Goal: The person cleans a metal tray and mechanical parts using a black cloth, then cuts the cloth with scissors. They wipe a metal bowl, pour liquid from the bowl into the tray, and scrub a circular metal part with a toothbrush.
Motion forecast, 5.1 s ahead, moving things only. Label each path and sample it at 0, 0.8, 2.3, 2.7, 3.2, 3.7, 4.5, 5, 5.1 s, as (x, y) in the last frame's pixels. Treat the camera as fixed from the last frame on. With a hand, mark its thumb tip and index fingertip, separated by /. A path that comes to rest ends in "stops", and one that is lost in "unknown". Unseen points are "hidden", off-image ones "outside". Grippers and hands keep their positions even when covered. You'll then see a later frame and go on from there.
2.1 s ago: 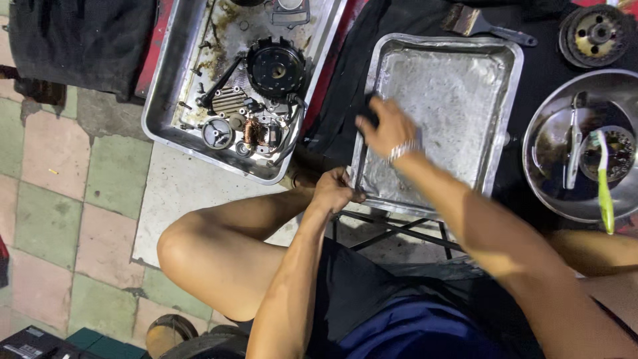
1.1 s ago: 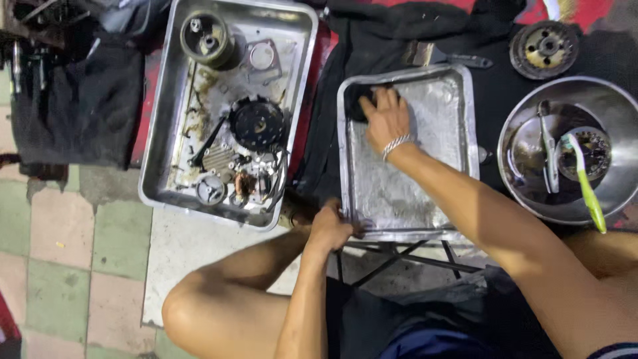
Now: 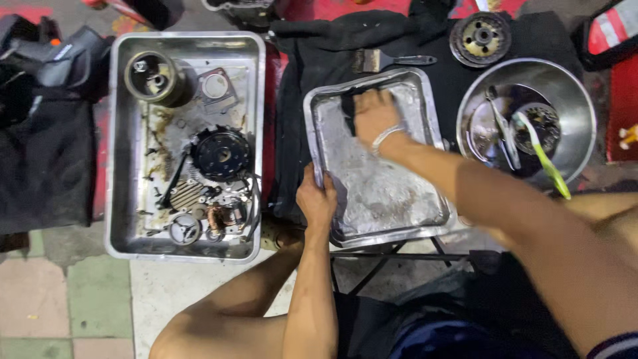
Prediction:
small black cloth: (357, 108) (377, 213) (418, 186) (431, 179) (439, 210) (301, 162) hidden hidden hidden
green and white toothbrush: (542, 157) (542, 157) (542, 157) (542, 157) (542, 157) (542, 157) (535, 149) (536, 144) (534, 143)
grey toothbrush with dark bristles: (502, 130) (502, 130) (502, 130) (502, 130) (502, 130) (502, 130) (506, 143) (515, 139) (507, 138)
left hand: (327, 173)/(316, 160) (330, 172)/(320, 161) (361, 164)/(355, 152) (404, 186)/(398, 175) (436, 203)/(429, 185) (318, 162)/(292, 148) (512, 117)/(491, 117) (522, 123)/(498, 122) (516, 120)/(503, 123)
right hand: (362, 116)/(360, 94) (380, 235)/(383, 229) (428, 187)/(418, 169) (455, 156)/(438, 152) (469, 156)/(413, 182) (435, 190)/(407, 179) (542, 173)/(555, 165) (539, 167)/(549, 170) (537, 166)/(549, 170)

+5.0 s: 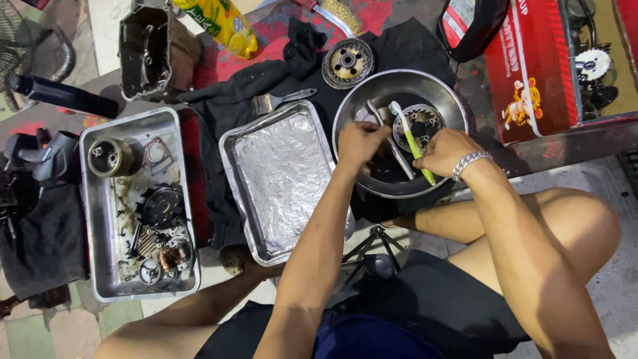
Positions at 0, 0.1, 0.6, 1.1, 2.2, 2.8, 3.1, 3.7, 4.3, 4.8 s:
round steel bowl: (400, 134) (400, 134) (400, 134) (400, 134) (400, 134) (400, 134) (400, 134) (407, 138) (400, 129) (363, 145)
green and white toothbrush: (413, 144) (411, 143) (392, 137) (384, 142) (388, 141) (367, 152) (330, 135) hidden hidden hidden
grey toothbrush with dark bristles: (393, 144) (384, 144) (366, 151) (365, 152) (366, 146) (361, 154) (333, 147) (330, 135) hidden hidden
round toothed metal clutch part: (419, 129) (419, 129) (419, 129) (419, 129) (419, 129) (419, 129) (419, 129) (419, 129) (422, 122) (384, 134)
left hand: (388, 130)/(377, 131) (381, 128)/(379, 131) (364, 139)/(358, 135) (361, 145)/(355, 141) (366, 152)/(361, 149) (362, 142)/(362, 158) (335, 137)/(332, 146) (336, 136)/(328, 151) (403, 136)/(401, 119) (373, 143)/(371, 139)
right hand: (416, 165)/(431, 165) (414, 164)/(430, 165) (394, 163)/(409, 159) (386, 167)/(399, 163) (385, 165)/(397, 161) (369, 166)/(374, 168) (394, 136)/(403, 131) (466, 149)/(465, 147) (462, 140)/(461, 135) (423, 146)/(420, 141)

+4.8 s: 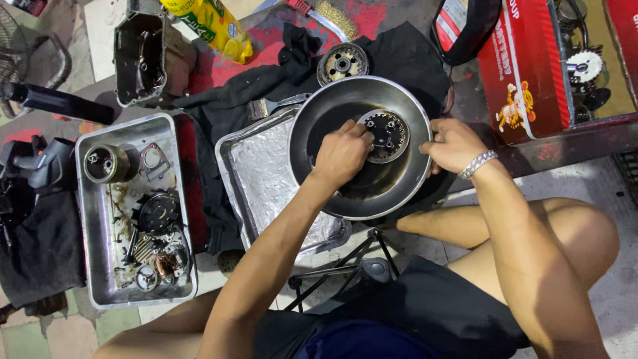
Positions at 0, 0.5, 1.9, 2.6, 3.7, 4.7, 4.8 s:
round steel bowl: (361, 148) (338, 155) (330, 146) (331, 145) (330, 145) (313, 146) (315, 145)
round toothed metal clutch part: (382, 136) (328, 142) (289, 142) (292, 142) (296, 147) (271, 173) (262, 177)
left hand: (371, 145)/(369, 141) (317, 143)/(317, 143) (266, 146)/(274, 144) (267, 149)/(278, 146) (279, 152)/(283, 152) (263, 186)/(261, 174) (253, 187)/(249, 177)
right hand: (421, 148)/(418, 143) (393, 153)/(393, 149) (387, 148)/(386, 139) (387, 148)/(389, 141) (386, 149)/(386, 141) (372, 148)/(370, 139) (373, 148)/(369, 137)

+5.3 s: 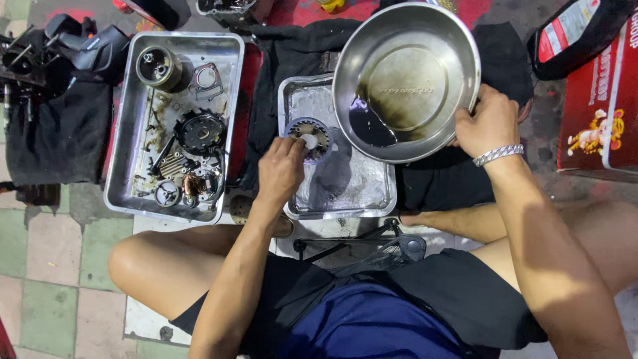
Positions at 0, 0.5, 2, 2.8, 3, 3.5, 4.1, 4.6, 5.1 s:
round steel bowl: (407, 83) (391, 79) (358, 84) (410, 54) (414, 59) (389, 66) (374, 67) (344, 89) (344, 92)
round toothed metal clutch part: (307, 140) (321, 143) (327, 133) (323, 135) (322, 138) (321, 140) (312, 137) (301, 140) (302, 139)
left hand: (304, 151)/(303, 143) (319, 152)/(318, 144) (326, 143)/(325, 136) (306, 137)/(311, 139) (301, 137)/(307, 139) (299, 141)/(306, 142) (293, 140)/(297, 143) (282, 145)/(288, 147) (283, 144)/(289, 145)
right hand: (463, 108)/(461, 100) (445, 99)/(446, 73) (425, 104)/(425, 52) (477, 83)/(491, 44) (479, 85)/(492, 48) (464, 93)/(468, 48) (453, 93)/(455, 54) (432, 103)/(429, 74) (429, 104)/(426, 74)

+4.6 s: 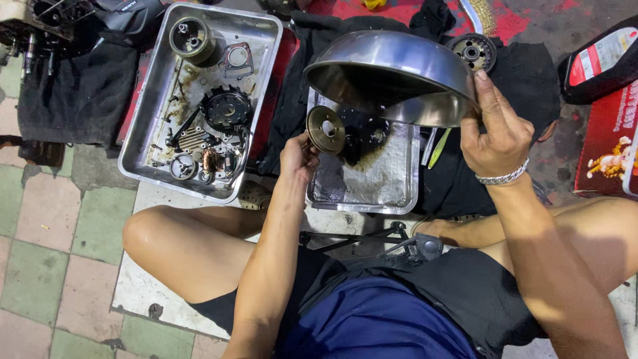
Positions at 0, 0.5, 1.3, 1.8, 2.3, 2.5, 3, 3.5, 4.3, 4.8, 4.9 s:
round steel bowl: (392, 80) (390, 83) (414, 67) (416, 68) (418, 64) (417, 65) (423, 63) (450, 61) (491, 55) (468, 61) (462, 67)
round toothed metal clutch part: (326, 130) (327, 129) (337, 130) (355, 162) (360, 164) (360, 160) (363, 167) (365, 175) (330, 138) (315, 47) (320, 42)
left hand: (306, 133)/(311, 135) (307, 132)/(313, 134) (318, 132)/(323, 135) (336, 157)/(339, 161) (340, 161)/(343, 162) (341, 159)/(345, 161) (344, 162)/(348, 164) (360, 165)/(355, 172) (307, 177)/(323, 151) (314, 53)/(310, 48) (318, 49)/(314, 44)
right hand: (476, 104)/(484, 73) (473, 105)/(481, 73) (500, 100)/(509, 61) (501, 102)/(512, 61) (500, 95)/(514, 61) (501, 96)/(515, 55) (507, 98)/(521, 58) (515, 103)/(530, 70) (523, 116)/(521, 107) (503, 114)/(504, 103) (499, 117)/(498, 106)

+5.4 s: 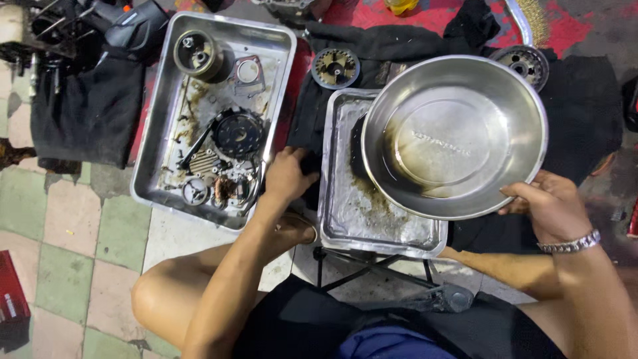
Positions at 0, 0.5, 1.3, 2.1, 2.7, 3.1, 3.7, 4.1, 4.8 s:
small black cloth: (304, 165) (304, 138) (371, 184) (417, 175) (380, 161) (443, 204) (364, 216) (386, 226) (388, 130)
round steel bowl: (455, 138) (411, 170) (420, 158) (400, 172) (395, 178) (397, 188) (387, 186) (399, 177) (387, 181)
left hand: (314, 175)/(305, 152) (297, 161)/(286, 140) (368, 203)/(368, 189) (397, 167)/(392, 150) (376, 180)/(386, 150) (429, 229)/(456, 205) (356, 212)/(357, 201) (381, 241)/(389, 222) (387, 155)/(391, 141)
right hand: (509, 186)/(506, 178) (464, 214)/(464, 189) (466, 211)/(468, 178) (458, 222)/(463, 179) (456, 222)/(448, 196) (464, 220)/(455, 208) (457, 223)/(448, 187) (461, 218)/(454, 183) (452, 220)/(442, 196)

